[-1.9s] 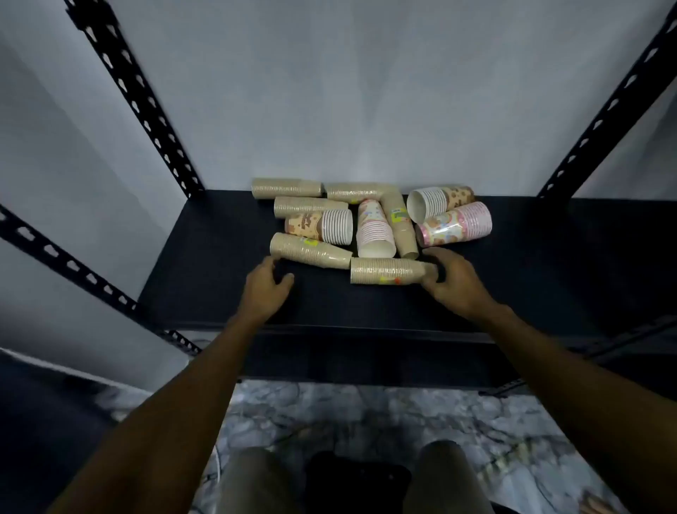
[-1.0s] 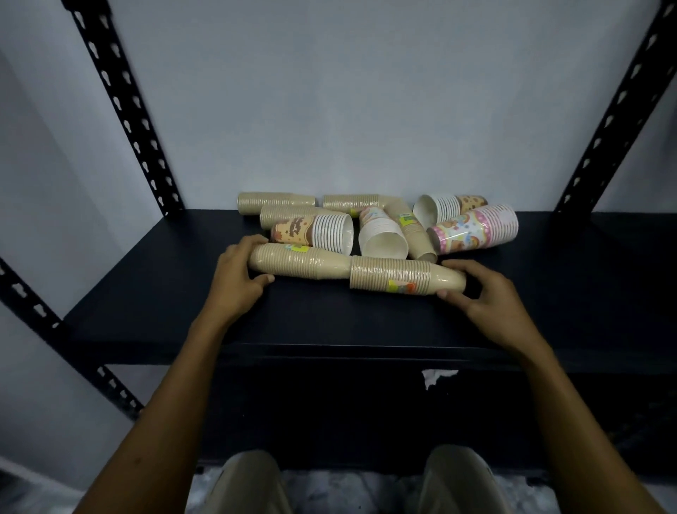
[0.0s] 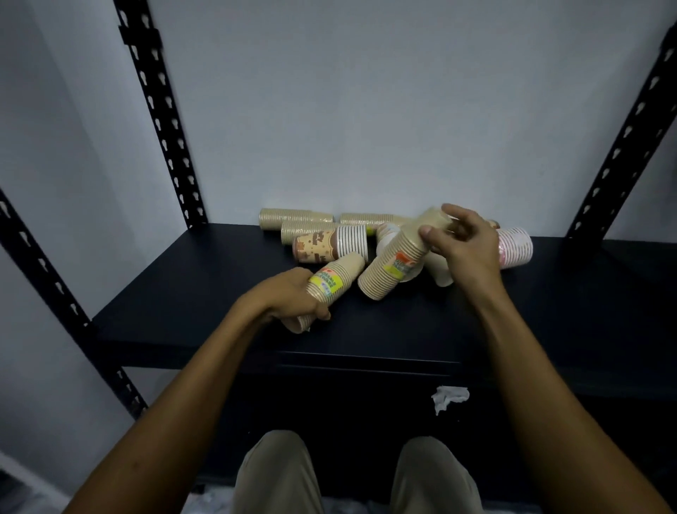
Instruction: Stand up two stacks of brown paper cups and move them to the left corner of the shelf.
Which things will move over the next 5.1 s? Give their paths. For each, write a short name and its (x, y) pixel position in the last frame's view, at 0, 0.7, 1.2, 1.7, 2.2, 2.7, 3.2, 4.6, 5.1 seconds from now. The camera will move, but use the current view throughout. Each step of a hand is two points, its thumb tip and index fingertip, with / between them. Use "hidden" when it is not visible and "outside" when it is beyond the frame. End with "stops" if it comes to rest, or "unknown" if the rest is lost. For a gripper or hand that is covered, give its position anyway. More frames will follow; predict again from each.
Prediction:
stack of plain brown paper cups: (327, 286) (315, 247) (317, 254) (325, 253) (325, 254) (325, 253) (292, 261) (193, 208) (193, 207)
stack of plain brown paper cups: (403, 256) (369, 251) (370, 251) (365, 251) (362, 253) (359, 252) (326, 257) (220, 203) (220, 203)
left hand: (330, 316)/(318, 295) (348, 294)/(311, 249) (329, 301)/(306, 253) (336, 299)/(319, 258) (333, 297)/(319, 260) (332, 296)/(319, 261) (297, 308)/(287, 272) (205, 240)/(190, 227) (204, 238)/(190, 226)
right hand: (424, 230)/(441, 207) (360, 267)/(371, 228) (364, 285)/(371, 250) (359, 292)/(370, 252) (353, 291)/(368, 256) (357, 295)/(366, 257) (328, 299)/(332, 263) (229, 233)/(232, 214) (230, 234)/(232, 215)

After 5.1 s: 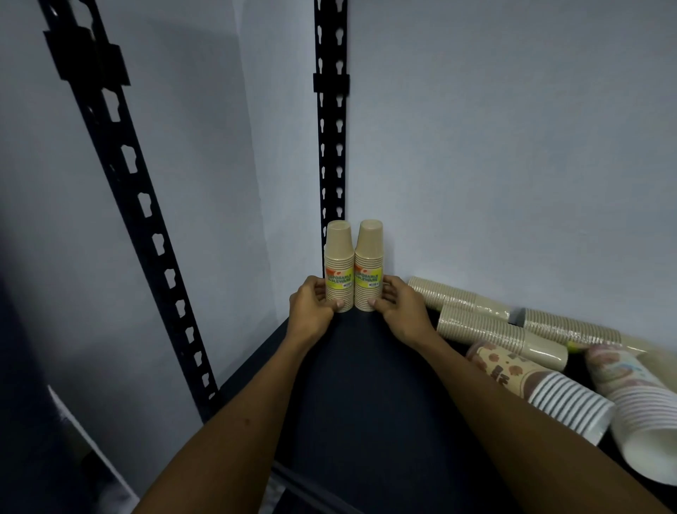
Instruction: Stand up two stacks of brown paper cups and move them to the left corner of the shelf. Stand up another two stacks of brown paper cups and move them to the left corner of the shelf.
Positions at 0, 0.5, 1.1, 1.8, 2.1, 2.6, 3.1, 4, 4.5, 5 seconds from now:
stack of plain brown paper cups: (340, 267) (341, 266) (356, 289) stops
stack of plain brown paper cups: (368, 266) (370, 266) (386, 280) stops
stack of plain brown paper cups: (501, 336) (501, 336) (501, 336) (501, 336) (501, 336) (501, 336) (519, 367) (528, 363) (532, 361) (482, 293)
stack of plain brown paper cups: (661, 369) (661, 369) (661, 369) (661, 369) (661, 369) (661, 369) (645, 368) (626, 318) (624, 302) (541, 247)
left hand: (342, 302)/(329, 283) (342, 302)/(329, 282) (333, 310)/(312, 281) (369, 358)/(381, 356) (434, 362)/(439, 338) (457, 352)/(445, 318) (455, 354)/(452, 317) (471, 349)/(474, 330) (505, 353)/(481, 330) (464, 291)/(431, 279)
right hand: (370, 302)/(375, 278) (371, 301)/(376, 276) (372, 308)/(375, 288) (412, 411)/(401, 383) (533, 504)/(505, 463) outside outside outside outside (626, 285)/(666, 229)

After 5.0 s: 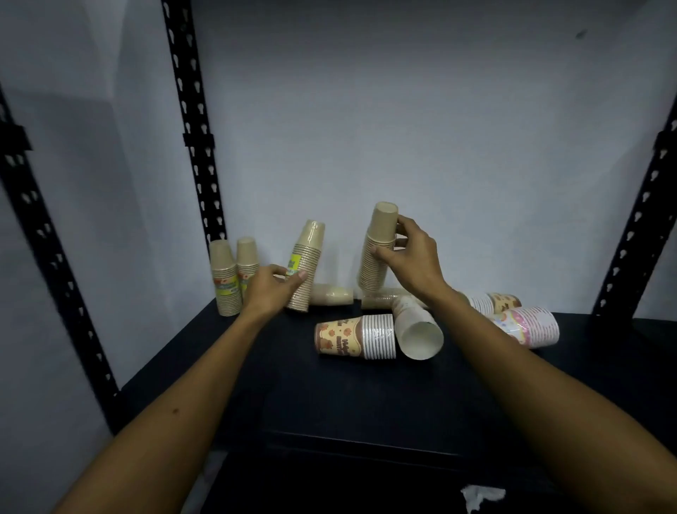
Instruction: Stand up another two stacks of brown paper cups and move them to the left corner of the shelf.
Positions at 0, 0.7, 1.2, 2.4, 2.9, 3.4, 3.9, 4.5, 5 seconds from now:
stack of plain brown paper cups: (304, 266) (225, 329) (235, 330) (225, 311) stops
stack of plain brown paper cups: (378, 247) (278, 319) (272, 318) (261, 304) stops
left hand: (305, 272)/(288, 272) (241, 344)/(215, 328) (247, 367)/(206, 327) (239, 349)/(224, 328) stops
right hand: (374, 249)/(390, 218) (267, 327)/(279, 292) (272, 372)/(278, 324) (269, 318)/(275, 310) (271, 335)/(267, 303) (262, 336)/(267, 314) stops

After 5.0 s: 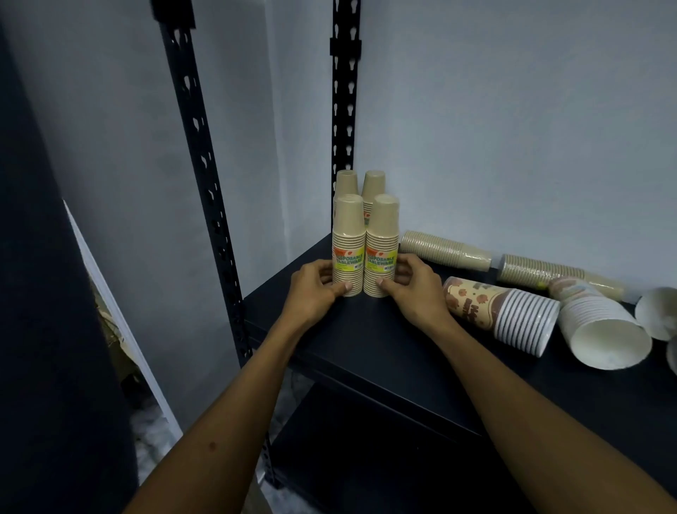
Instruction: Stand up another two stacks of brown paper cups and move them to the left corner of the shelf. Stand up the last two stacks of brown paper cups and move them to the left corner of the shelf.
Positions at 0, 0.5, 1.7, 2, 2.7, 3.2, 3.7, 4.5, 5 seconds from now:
stack of plain brown paper cups: (348, 245) (346, 232) (346, 225) stops
stack of plain brown paper cups: (381, 246) (375, 232) (374, 226) stops
stack of plain brown paper cups: (445, 251) (445, 251) (445, 251) (445, 251) (445, 251) (445, 251) (430, 267) (453, 255) (455, 268)
stack of plain brown paper cups: (559, 276) (559, 276) (559, 276) (559, 276) (559, 276) (559, 276) (559, 276) (554, 277) (548, 261)
left hand: (352, 285)/(341, 261) (345, 266)/(339, 247) (343, 257)/(333, 248) (343, 256)/(334, 247) (344, 289)/(342, 284) (335, 330)/(336, 323) (411, 294)/(418, 266) (445, 267)/(461, 232) (446, 273)/(459, 245)
right hand: (377, 280)/(387, 257) (371, 264)/(380, 242) (377, 259)/(382, 241) (377, 259)/(382, 244) (383, 302)/(379, 292) (441, 361)/(434, 345) (579, 334)/(563, 319) (607, 287)/(592, 271) (597, 270)/(593, 245)

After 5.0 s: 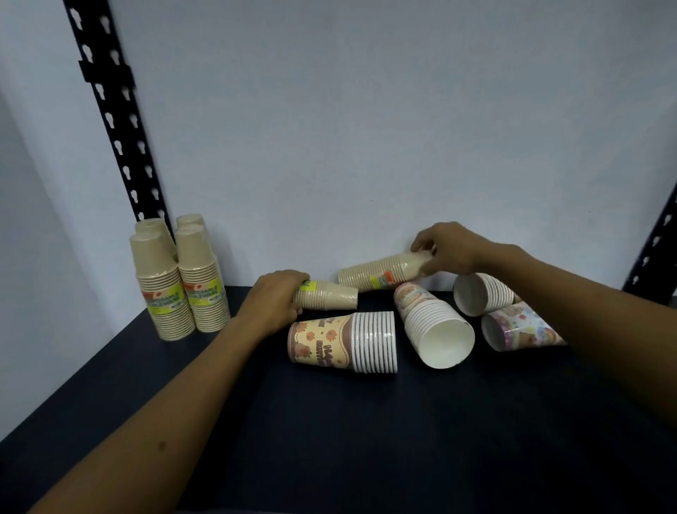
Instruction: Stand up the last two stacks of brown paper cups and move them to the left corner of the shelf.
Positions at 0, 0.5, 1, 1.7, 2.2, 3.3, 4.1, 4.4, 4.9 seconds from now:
stack of plain brown paper cups: (315, 296) (297, 269) (283, 275) (285, 274) (237, 281) (176, 314) (172, 314) stops
stack of plain brown paper cups: (385, 272) (373, 265) (361, 264) (341, 266) (297, 252) (210, 312) (212, 306) stops
left hand: (299, 309)/(305, 277) (302, 292)/(283, 263) (297, 299)/(264, 271) (295, 318)/(276, 278) (257, 320)/(233, 293) (191, 360)/(173, 328) (168, 367)/(165, 333) (177, 365)/(164, 334) (181, 364)/(161, 335)
right hand: (421, 273)/(413, 250) (374, 235)/(381, 203) (357, 260)/(370, 219) (339, 281)/(350, 249) (303, 265)/(304, 227) (201, 352)/(210, 295) (220, 351)/(227, 299) (222, 350)/(229, 302) (222, 352)/(231, 305)

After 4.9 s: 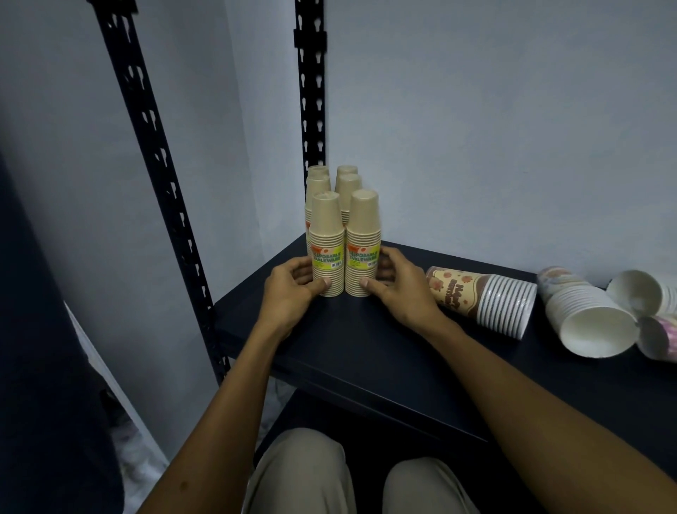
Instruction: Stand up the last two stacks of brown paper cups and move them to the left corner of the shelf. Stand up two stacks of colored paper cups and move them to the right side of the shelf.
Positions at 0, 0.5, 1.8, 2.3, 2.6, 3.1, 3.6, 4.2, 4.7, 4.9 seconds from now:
stack of plain brown paper cups: (363, 244) (352, 239) stops
stack of brown-and-cream patterned cups: (481, 299) (481, 299) (481, 299) (481, 299) (481, 299) (481, 299) (481, 299) (481, 304) (478, 265) (488, 258)
stack of pink patterned cups: (585, 312) (585, 312) (585, 312) (585, 312) (585, 312) (585, 312) (585, 312) (585, 316) (566, 269) (565, 269)
left hand: (331, 282)/(317, 257) (321, 277)/(309, 255) (321, 275)/(308, 256) (322, 275)/(309, 255) (319, 282)/(295, 260) (339, 317)/(339, 307) (434, 335)/(414, 292) (441, 315)/(447, 260) (457, 266)/(437, 224) (473, 251)/(449, 215)
right hand: (361, 281)/(372, 246) (351, 276)/(360, 243) (354, 278)/(358, 258) (354, 279)/(363, 257) (362, 289)/(370, 262) (392, 340)/(387, 319) (551, 398)/(541, 383) (596, 271)/(623, 291) (557, 294)/(579, 279) (550, 301)/(585, 278)

